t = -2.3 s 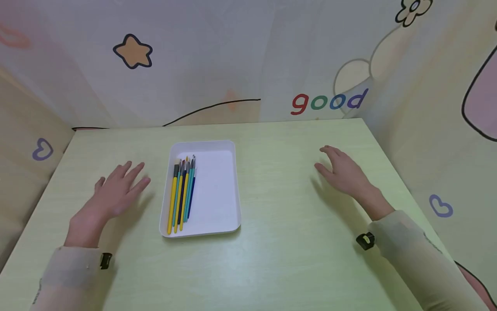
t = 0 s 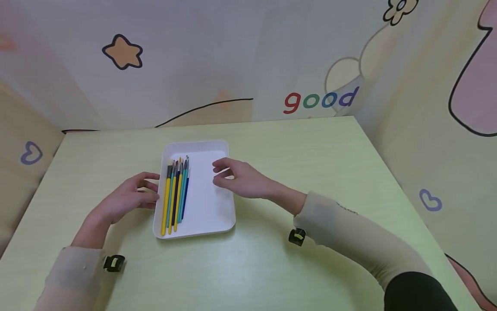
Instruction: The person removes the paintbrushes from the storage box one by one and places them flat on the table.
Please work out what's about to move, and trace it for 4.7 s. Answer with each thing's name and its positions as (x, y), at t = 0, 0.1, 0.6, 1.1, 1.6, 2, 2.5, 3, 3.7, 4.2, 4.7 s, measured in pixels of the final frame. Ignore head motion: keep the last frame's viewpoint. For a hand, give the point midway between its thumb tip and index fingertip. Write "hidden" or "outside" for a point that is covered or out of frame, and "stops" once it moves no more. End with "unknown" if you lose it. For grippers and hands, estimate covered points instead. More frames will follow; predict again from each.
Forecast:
thin yellow paintbrush: (179, 194) (179, 194) (179, 194) (179, 194) (174, 195) (171, 195) (169, 196) (170, 197) (176, 196) (181, 194) (198, 191)
right hand: (218, 172) (214, 174) (202, 179) (199, 178) (190, 179) (181, 181) (176, 187) (177, 187) (181, 183) (186, 179) (202, 173)

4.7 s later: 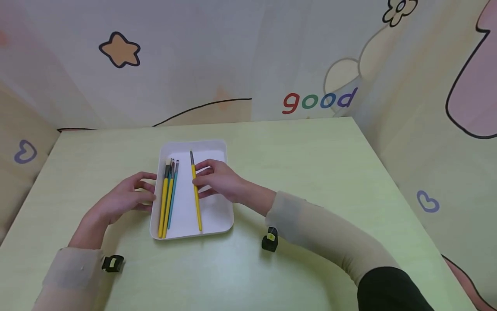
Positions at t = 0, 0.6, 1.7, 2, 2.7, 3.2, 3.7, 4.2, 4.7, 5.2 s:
thin yellow paintbrush: (196, 191) (222, 183) (240, 187) stops
right hand: (199, 173) (225, 167) (241, 172) (240, 175) (240, 177) (241, 174) (237, 156) (213, 166) (196, 181) (184, 186)

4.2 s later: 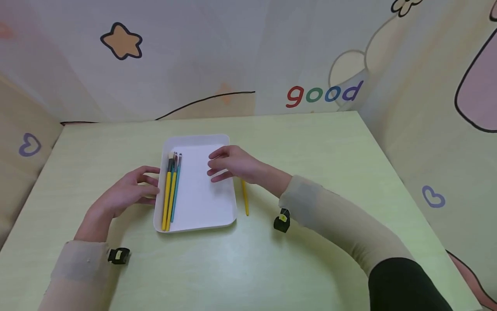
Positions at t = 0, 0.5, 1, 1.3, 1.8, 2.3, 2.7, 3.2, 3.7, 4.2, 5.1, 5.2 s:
yellow paintbrush with red-brown tip: (172, 193) (172, 193) (172, 193) (172, 193) (168, 193) (168, 193) (166, 192) (168, 192) (176, 189) (189, 184) (231, 173) (235, 173)
right hand: (216, 161) (199, 175) (187, 180) (186, 180) (181, 181) (177, 183) (174, 185) (175, 183) (183, 179) (193, 174) (233, 166) (237, 165)

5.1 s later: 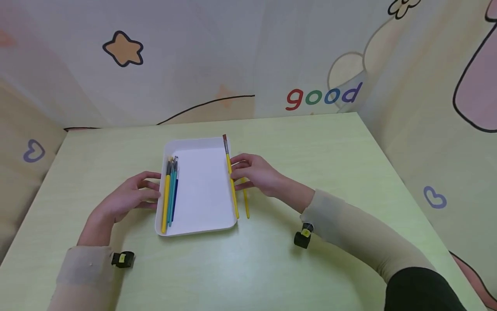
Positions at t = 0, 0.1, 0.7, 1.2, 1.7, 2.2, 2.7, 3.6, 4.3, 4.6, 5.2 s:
yellow paintbrush with red-brown tip: (231, 176) (235, 176) (254, 177) (259, 179) (259, 182) stops
right hand: (233, 168) (238, 168) (255, 168) (260, 172) (259, 174) (259, 175) (259, 174) (253, 167) (228, 167) (215, 176) (198, 184)

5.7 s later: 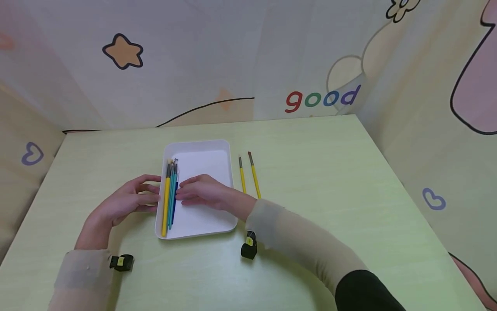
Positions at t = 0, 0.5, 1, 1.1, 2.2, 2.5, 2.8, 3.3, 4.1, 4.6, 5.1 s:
thin teal paintbrush: (172, 194) (170, 196) (169, 197) (169, 197) (178, 197) (183, 194) (189, 192) (203, 189) (233, 184) (250, 182) (262, 182)
wide yellow paintbrush: (166, 198) (167, 196) (164, 197) (164, 197) (177, 199) stops
right hand: (187, 187) (183, 188) (177, 189) (176, 189) (184, 186) (188, 183) (193, 181) (206, 178) (233, 174) (249, 172) (260, 172)

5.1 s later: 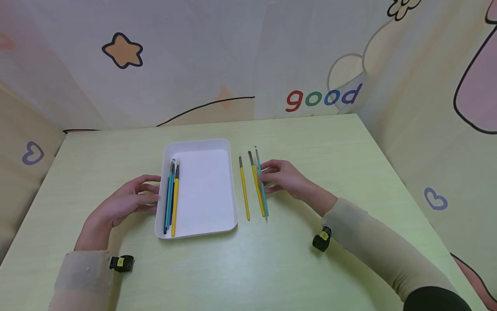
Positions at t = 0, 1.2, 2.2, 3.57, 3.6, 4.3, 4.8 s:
right hand: (261, 171) (268, 173) (268, 170) (215, 180) (214, 181) (191, 186) (185, 187)

